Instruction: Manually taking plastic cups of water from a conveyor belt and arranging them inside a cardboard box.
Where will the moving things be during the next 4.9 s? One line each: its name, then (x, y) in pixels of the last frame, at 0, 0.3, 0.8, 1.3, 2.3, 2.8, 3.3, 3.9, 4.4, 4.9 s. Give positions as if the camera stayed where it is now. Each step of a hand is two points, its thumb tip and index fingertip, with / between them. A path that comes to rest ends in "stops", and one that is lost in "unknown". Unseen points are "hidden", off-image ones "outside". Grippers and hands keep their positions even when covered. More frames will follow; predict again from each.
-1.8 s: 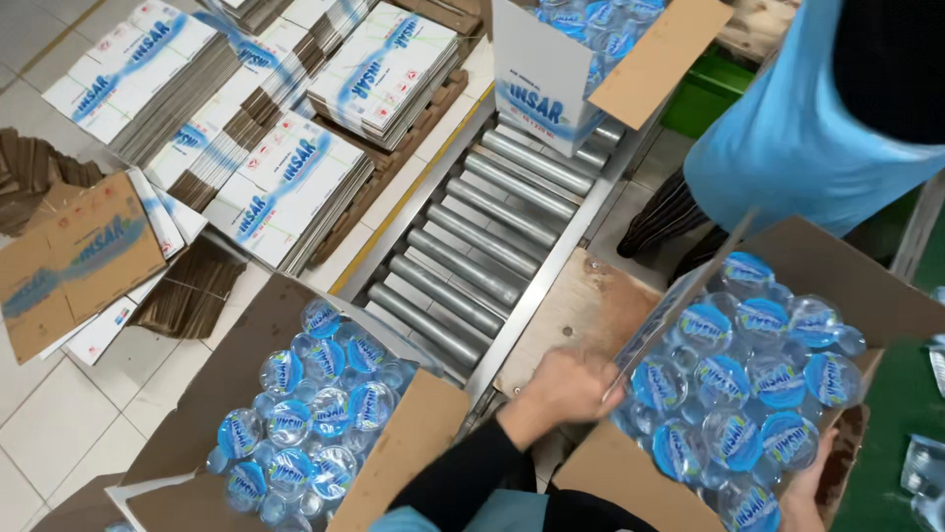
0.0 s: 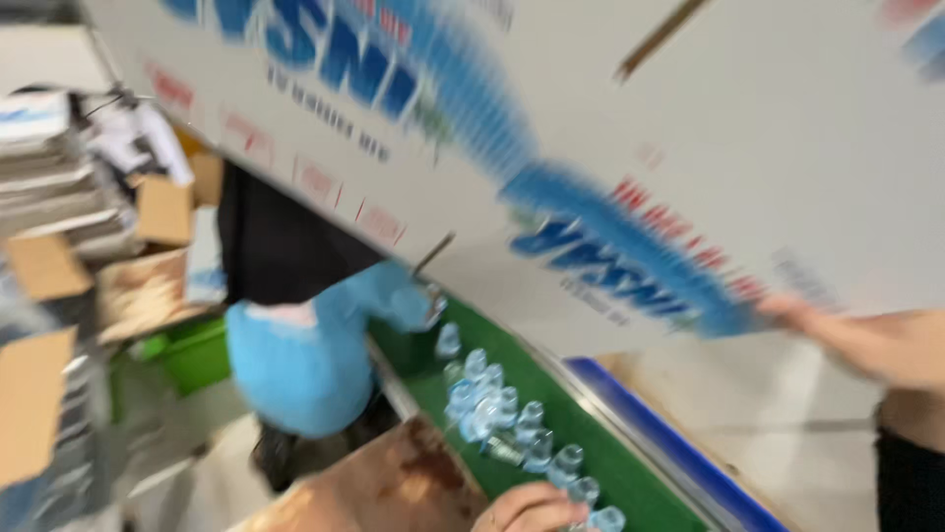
white INSAR cardboard box: (546, 163) (313, 508) (440, 442) (330, 528) (350, 530) (342, 487) stops
bunch of sealed water cups: hidden hidden hidden hidden hidden (593, 473) outside (334, 489) (308, 490) (296, 503)
bunch of sealed water cups: hidden hidden hidden hidden hidden (643, 525) outside (441, 463) (356, 483) (372, 498)
bunch of sealed water cups: hidden hidden hidden hidden hidden hidden hidden hidden (539, 483) (559, 513)
bunch of sealed water cups: hidden hidden hidden hidden hidden hidden hidden hidden (558, 446) (589, 468)
right hand: (757, 304)/(744, 287) outside (451, 373)/(414, 338) (401, 453)/(404, 418) outside outside/(649, 496) outside (447, 471)/(448, 426) outside/(348, 498) (590, 475)/(596, 450)

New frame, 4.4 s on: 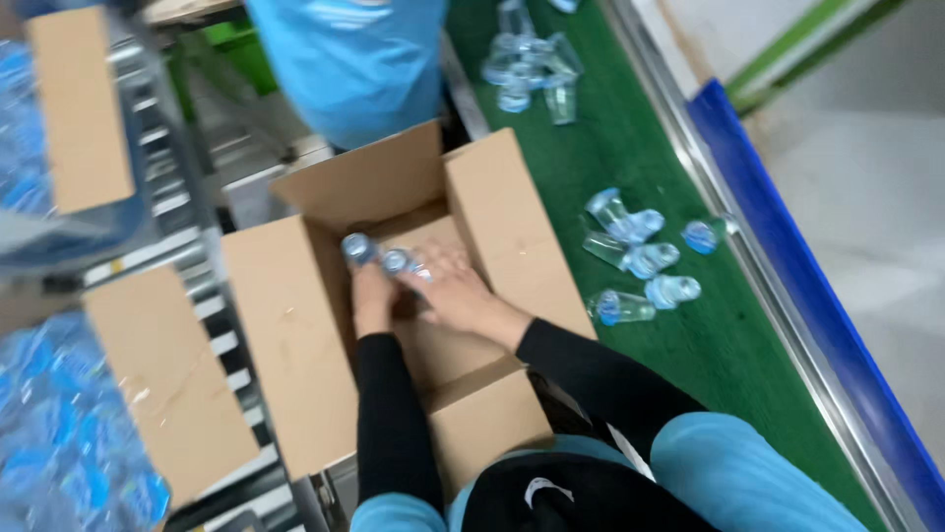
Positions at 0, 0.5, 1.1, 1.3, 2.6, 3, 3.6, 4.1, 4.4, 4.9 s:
bunch of sealed water cups: (375, 256) (365, 282) (365, 282) (365, 282) (365, 282) (365, 282) (365, 282) (365, 282) hidden hidden
bunch of sealed water cups: (425, 270) (443, 300) (443, 300) (443, 300) (443, 300) (443, 300) (443, 300) (443, 300) hidden hidden
bunch of sealed water cups: (623, 307) (624, 317) (663, 351) (545, 362) (380, 342) (380, 342) (380, 342) (380, 342) hidden hidden
bunch of sealed water cups: (660, 276) (674, 287) (709, 407) (638, 359) (443, 358) (443, 358) (443, 358) (443, 358) hidden hidden
bunch of sealed water cups: hidden (560, 181) (560, 181) (560, 181) (621, 290) (659, 365) (417, 397) (412, 413) hidden hidden
bunch of sealed water cups: hidden hidden hidden hidden (718, 490) (696, 365) (381, 258) (414, 296) (414, 296) hidden
bunch of sealed water cups: hidden hidden hidden hidden hidden hidden hidden (681, 364) (695, 394) (770, 387)
bunch of sealed water cups: hidden hidden hidden hidden hidden hidden hidden (699, 392) (699, 392) (738, 494)
left hand: (422, 268)/(385, 254) (649, 336)/(652, 308) (691, 366)/(668, 353) (586, 403)/(555, 377) (626, 311)/(600, 284) (638, 402)/(620, 369) (443, 424)/(419, 406) (522, 390)/(526, 376) (691, 373)/(671, 379) (781, 376)/(762, 381)
right hand: (440, 319)/(416, 279) (673, 294)/(689, 271) (711, 414)/(730, 396) (649, 385)/(675, 346) (704, 485)/(692, 465) (686, 359)/(662, 357) (385, 271)/(375, 245) (565, 378)/(591, 354) (674, 467)/(735, 437) outside/(739, 512)

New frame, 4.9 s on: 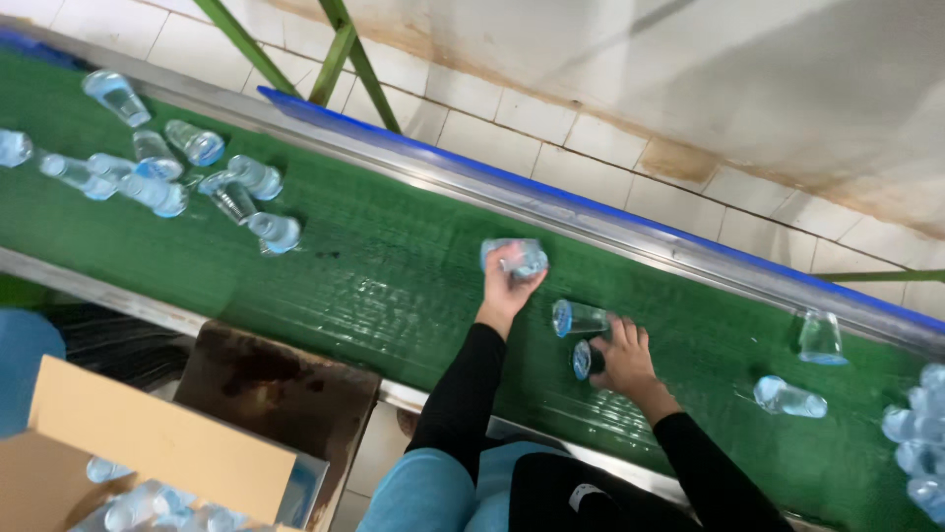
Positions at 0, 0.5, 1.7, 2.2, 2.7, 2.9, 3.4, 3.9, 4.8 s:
bunch of sealed water cups: (514, 259) outside outside stops
bunch of sealed water cups: (585, 337) (345, 386) hidden hidden (85, 491) stops
bunch of sealed water cups: hidden (252, 291) (375, 241) (327, 264) outside outside outside outside outside
bunch of sealed water cups: hidden hidden (475, 289) (442, 273) (152, 480) (153, 468) (167, 511) (189, 484) (189, 484)
bunch of sealed water cups: hidden hidden hidden hidden hidden hidden hidden (224, 304) (343, 311)
bunch of sealed water cups: hidden hidden hidden hidden (273, 354) (273, 354) (273, 354) (273, 354) (493, 397)
left hand: (508, 248)/(515, 254) (95, 501)/outside (375, 230)/(340, 259) (305, 251)/(322, 251) (178, 514)/outside (202, 509)/(180, 518) (248, 475)/(259, 478) (228, 507)/(231, 490) (404, 307)/(386, 290)
right hand: (589, 390)/(592, 352) (403, 453)/(346, 394) (485, 311)/(491, 284) (461, 298)/(450, 272) (220, 527)/(173, 479) (203, 509)/(178, 478) (196, 501)/(122, 507) (268, 493)/(239, 493) (511, 424)/(511, 372)

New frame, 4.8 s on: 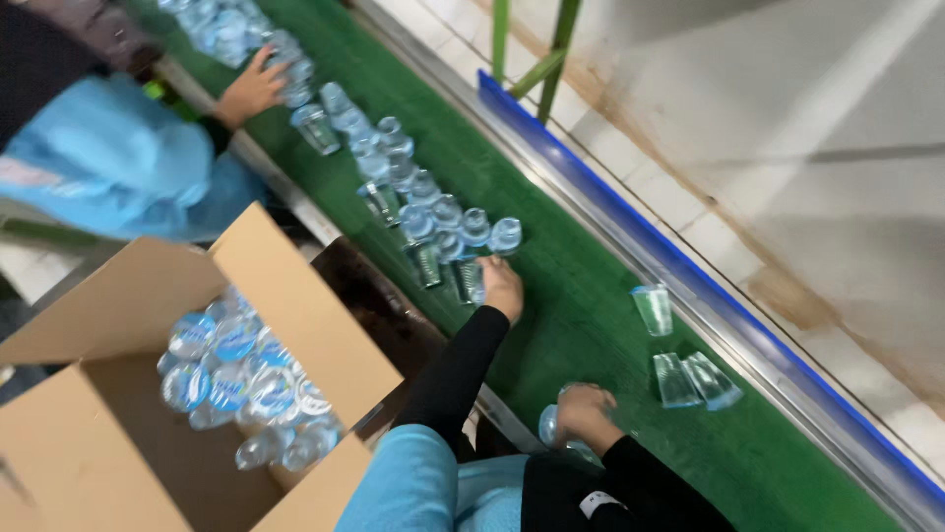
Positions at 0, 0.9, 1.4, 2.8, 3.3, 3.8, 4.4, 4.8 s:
bunch of sealed water cups: (470, 279) (163, 491) (254, 458) (254, 458) (254, 458) (254, 458) hidden hidden
bunch of sealed water cups: (561, 426) (317, 395) (333, 414) hidden hidden hidden hidden hidden
bunch of sealed water cups: hidden (450, 354) (526, 354) (186, 383) (199, 401) (199, 401) hidden hidden
bunch of sealed water cups: hidden (486, 377) (585, 368) (197, 353) (246, 353) (246, 353) hidden hidden
bunch of sealed water cups: hidden hidden hidden (534, 305) (534, 305) (573, 353) (239, 427) (236, 434)
bunch of sealed water cups: hidden hidden hidden (590, 349) (590, 349) (614, 379) (276, 383) (297, 389)
bunch of sealed water cups: hidden hidden hidden hidden hidden hidden (499, 337) (542, 332)
left hand: (523, 305)/(513, 282) (258, 483)/(131, 502) (517, 398)/(531, 381) (279, 372)/(230, 357) (563, 373)/(572, 355) (592, 390)/(597, 360) (287, 433)/(247, 417) (451, 423)/(436, 392)
right hand: (559, 459)/(579, 415) (336, 464)/(310, 424) (570, 382)/(602, 363) (272, 371)/(230, 327) (636, 373)/(642, 345) (621, 396)/(611, 365) (299, 394)/(274, 362) (531, 350)/(549, 315)

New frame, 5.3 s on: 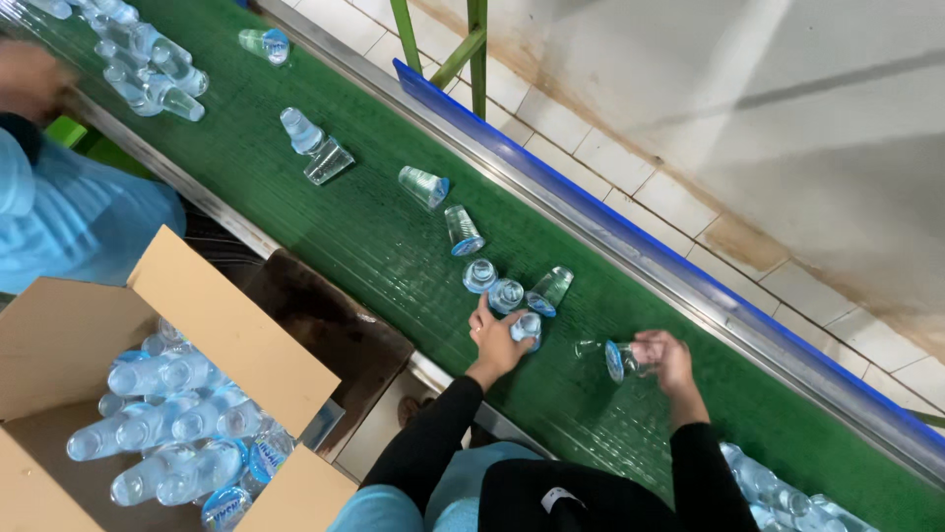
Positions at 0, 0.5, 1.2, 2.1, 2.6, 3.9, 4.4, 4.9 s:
bunch of sealed water cups: (509, 306) (433, 410) outside (191, 489) (191, 489) (191, 489) hidden hidden
bunch of sealed water cups: (632, 359) (527, 279) outside (110, 331) hidden hidden hidden hidden
bunch of sealed water cups: hidden hidden (227, 320) (227, 320) (496, 266) (81, 394) (60, 422) (60, 422)
bunch of sealed water cups: hidden hidden hidden (609, 371) (588, 364) (19, 335) (119, 357) (119, 357)
bunch of sealed water cups: hidden hidden hidden hidden hidden (398, 260) (398, 260) (480, 277)
bunch of sealed water cups: hidden hidden hidden hidden hidden (490, 264) (490, 264) (607, 276)
left hand: (534, 351)/(528, 319) (450, 449)/(453, 407) outside (392, 402)/(392, 359) (509, 299)/(515, 282) (169, 418)/(96, 401) (359, 378)/(359, 357) (493, 269)/(474, 283)
right hand: (643, 343)/(629, 340) (530, 291)/(539, 270) (89, 495)/(65, 441) (557, 333)/(569, 358) (587, 372)/(582, 376) (71, 364)/(40, 287) (450, 286)/(476, 254) (614, 265)/(610, 296)

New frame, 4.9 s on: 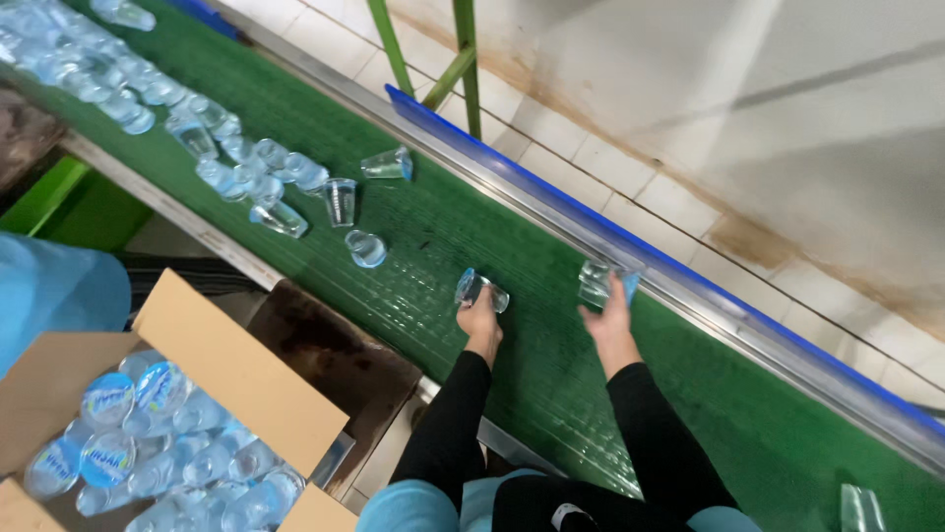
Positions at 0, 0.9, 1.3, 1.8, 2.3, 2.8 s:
bunch of sealed water cups: (481, 291) (130, 489) (148, 486) (121, 525) stops
bunch of sealed water cups: (607, 285) (340, 365) (178, 451) (185, 448) stops
bunch of sealed water cups: hidden (237, 357) (237, 357) (399, 310) (471, 277) outside
bunch of sealed water cups: hidden (312, 331) (312, 331) (463, 319) (550, 315) (341, 368)
left hand: (493, 282)/(476, 297) (217, 490)/(114, 511) (220, 517)/(176, 494) (418, 300)/(409, 323) (454, 272)/(467, 273) outside
right hand: (614, 272)/(613, 302) (401, 396)/(375, 342) (290, 429)/(237, 390) (479, 323)/(478, 315) (556, 325)/(555, 317) (437, 355)/(407, 291)

